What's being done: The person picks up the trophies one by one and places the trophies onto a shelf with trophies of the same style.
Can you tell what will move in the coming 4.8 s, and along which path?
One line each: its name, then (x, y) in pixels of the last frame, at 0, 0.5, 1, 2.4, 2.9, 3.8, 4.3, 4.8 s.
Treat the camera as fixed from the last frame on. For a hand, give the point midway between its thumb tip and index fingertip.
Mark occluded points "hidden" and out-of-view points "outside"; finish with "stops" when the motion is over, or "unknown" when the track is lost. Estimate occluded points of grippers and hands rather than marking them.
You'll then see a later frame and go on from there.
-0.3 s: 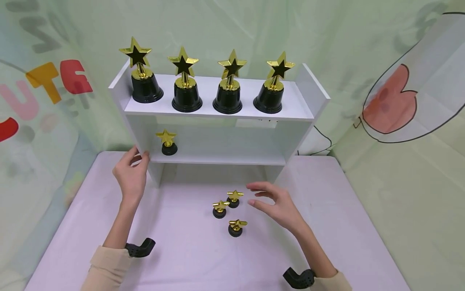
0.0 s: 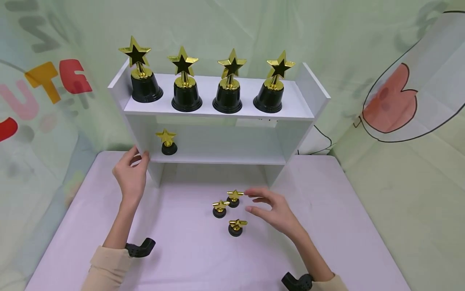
small gold star trophy with black base: (236, 227) (236, 227) (236, 228) (237, 229) (237, 230) (230, 221) (225, 203) (217, 186)
right hand: (256, 201) (250, 218) (246, 225) (246, 227) (245, 228) (239, 220) (234, 203) (228, 185)

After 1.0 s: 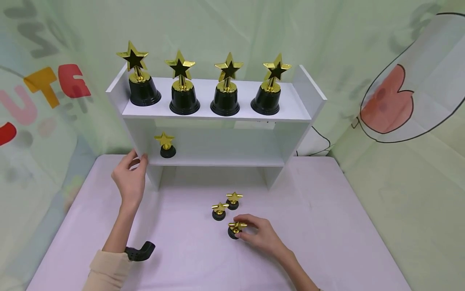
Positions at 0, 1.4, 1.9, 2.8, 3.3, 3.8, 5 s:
small gold star trophy with black base: (235, 230) (236, 231) (236, 233) (229, 223) (223, 205) (216, 189) (199, 153)
right hand: (246, 227) (245, 229) (244, 230) (238, 222) (233, 205) (226, 187) (209, 151)

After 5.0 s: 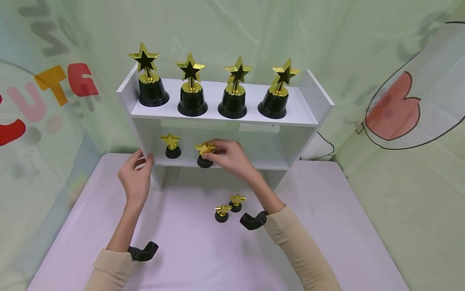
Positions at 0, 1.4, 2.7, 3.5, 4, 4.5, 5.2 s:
right hand: (214, 152) (210, 144) (233, 162) (244, 186) (248, 190) (246, 196) (245, 201)

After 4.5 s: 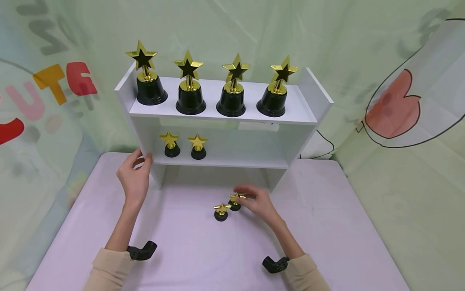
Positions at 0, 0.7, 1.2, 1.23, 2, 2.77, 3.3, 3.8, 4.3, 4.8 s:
small gold star trophy with black base: (235, 201) (236, 202) (237, 202) (237, 202) (240, 203) (237, 199) (236, 193) (235, 182) (233, 170) (228, 156)
right hand: (245, 194) (244, 199) (246, 200) (246, 200) (249, 200) (247, 196) (247, 191) (246, 181) (245, 167) (239, 152)

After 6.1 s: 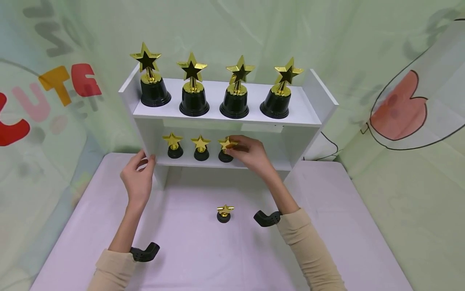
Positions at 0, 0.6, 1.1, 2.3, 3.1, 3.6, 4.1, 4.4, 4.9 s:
right hand: (238, 145) (250, 149) (257, 155) (254, 187) (237, 207) (236, 211) stops

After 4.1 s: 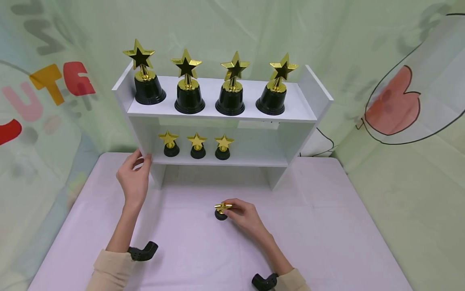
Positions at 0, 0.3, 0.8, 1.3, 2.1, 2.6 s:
small gold star trophy with black base: (222, 211) (222, 211) (224, 212) (237, 205) (254, 173) (252, 156)
right hand: (234, 208) (234, 208) (236, 209) (250, 202) (269, 170) (266, 152)

